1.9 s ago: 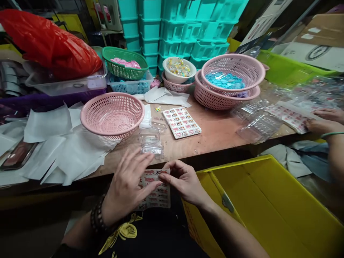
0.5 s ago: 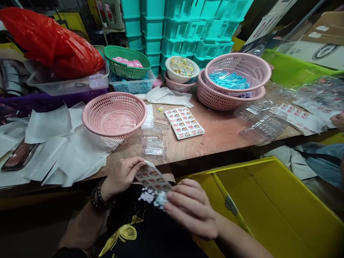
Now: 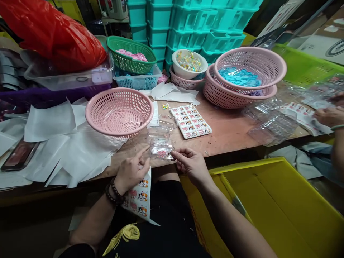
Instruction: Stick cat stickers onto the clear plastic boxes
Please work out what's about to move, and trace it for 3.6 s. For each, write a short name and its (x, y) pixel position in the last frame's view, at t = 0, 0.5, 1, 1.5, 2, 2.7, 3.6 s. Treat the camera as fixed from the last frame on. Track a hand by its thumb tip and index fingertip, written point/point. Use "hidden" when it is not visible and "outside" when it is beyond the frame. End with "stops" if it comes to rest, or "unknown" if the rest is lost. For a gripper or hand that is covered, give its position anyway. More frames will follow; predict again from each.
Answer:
cat sticker sheet: (139, 197) (142, 195) (143, 194) (142, 194) (146, 192) (149, 190) (166, 189)
left hand: (147, 159)/(149, 147) (153, 160)/(154, 147) (153, 160)/(153, 147) (153, 160)/(153, 147) (156, 156)/(152, 147) (152, 157)/(147, 142) (159, 186)/(158, 183)
right hand: (171, 151)/(174, 153) (168, 152)/(170, 155) (167, 153)/(170, 154) (167, 152)/(169, 154) (165, 152)/(168, 156) (152, 174)/(157, 158) (162, 182)/(168, 186)

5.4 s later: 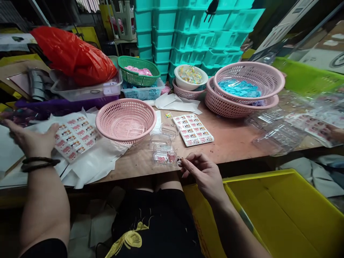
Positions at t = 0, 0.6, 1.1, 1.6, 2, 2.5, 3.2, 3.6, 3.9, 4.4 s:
cat sticker sheet: (75, 137) (77, 149) stops
clear plastic box: (161, 143) (161, 143) (161, 143) (161, 143) (161, 143) (161, 141) (161, 139) (162, 139) (163, 139) (168, 143)
cat sticker: (163, 159) (163, 159) (163, 159) (163, 159) (163, 159) (163, 159) (163, 159) (163, 159) (163, 159) (171, 161)
cat sticker: (175, 160) (174, 165) (166, 147) (166, 131) (169, 134) (164, 136) (162, 139) (162, 138) (163, 138) (167, 143)
left hand: (59, 121)/(42, 121) (167, 162)/(165, 162) (153, 148)/(151, 143) (153, 138)/(150, 137) (159, 134)/(157, 135) unknown
right hand: (182, 159)/(187, 162) (179, 167)/(180, 168) (180, 149)/(181, 149) (170, 131)/(174, 133) (176, 133)/(180, 135) (170, 131)/(175, 135) (164, 133)/(169, 137) (164, 134)/(169, 137) (165, 135)/(175, 131) (170, 142)/(175, 136)

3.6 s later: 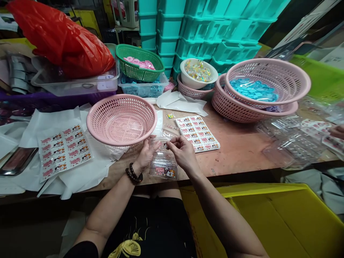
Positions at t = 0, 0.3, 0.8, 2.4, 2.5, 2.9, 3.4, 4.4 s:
clear plastic box: (162, 148) (163, 147) (169, 152) hidden hidden hidden hidden hidden
clear plastic box: (170, 133) (170, 133) (170, 133) (174, 145) (183, 149) (208, 158) (203, 159) (171, 165)
cat sticker: (164, 172) (164, 172) (172, 175) hidden hidden hidden hidden hidden
cat sticker: (162, 145) (163, 144) (167, 150) hidden hidden hidden hidden hidden
left hand: (159, 141)/(155, 137) (158, 141)/(154, 137) (166, 166)/(155, 147) (195, 156)/(196, 156) (204, 164)/(207, 163) (227, 182)/(230, 178) (223, 191)/(230, 190) (171, 174)/(167, 160)
right hand: (165, 141)/(170, 143) (166, 141)/(177, 136) (171, 149)/(176, 142) unknown

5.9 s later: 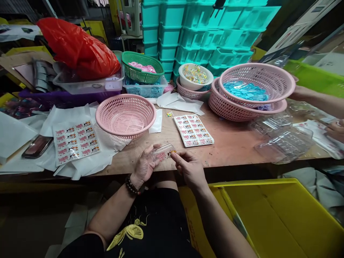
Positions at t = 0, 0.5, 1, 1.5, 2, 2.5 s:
left hand: (152, 144)/(158, 146) (154, 146)/(159, 146) (153, 146)/(159, 146) (152, 145)/(159, 146) (156, 149)/(158, 146) (163, 155)/(159, 147)

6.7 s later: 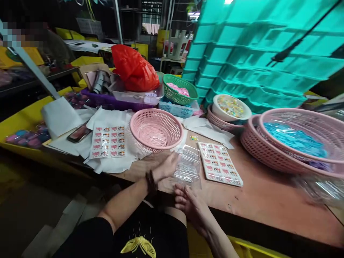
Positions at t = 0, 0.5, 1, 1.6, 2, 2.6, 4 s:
cat sticker sheet: (109, 142) (110, 141) (122, 167) (170, 186) (177, 207) (181, 219) (179, 204)
left hand: (183, 158)/(182, 154) (105, 136)/(94, 127) (113, 172)/(114, 168) (158, 188)/(154, 167) (174, 189)/(171, 162) (183, 211)/(175, 206) (170, 195)/(173, 199)
right hand: (184, 185)/(177, 187) (146, 203)/(148, 205) (153, 169)/(171, 135) (188, 195)/(187, 187) (197, 204)/(194, 201) (194, 208)/(191, 206) (190, 177)/(192, 180)

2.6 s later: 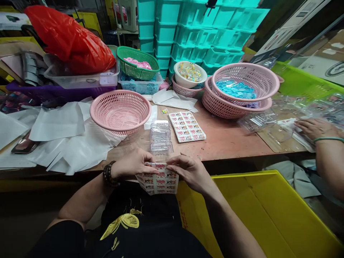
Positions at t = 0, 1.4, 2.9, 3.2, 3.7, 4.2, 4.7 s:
cat sticker sheet: (159, 178) (157, 169) (155, 174) (154, 173) (155, 176) (136, 180) (143, 167)
cat sticker: hidden hidden hidden hidden (151, 159) (160, 140) (161, 138)
left hand: (159, 172)/(154, 171) (149, 165)/(153, 167) (153, 158)/(154, 165) (153, 154)/(154, 164) (156, 164)/(155, 163) (137, 136)/(149, 151) (156, 138)/(153, 142)
right hand: (167, 166)/(165, 166) (162, 144)/(165, 146) (160, 157)/(159, 159) (163, 156)/(159, 155) (162, 166)/(155, 166) (165, 138)/(171, 140) (165, 134)/(168, 139)

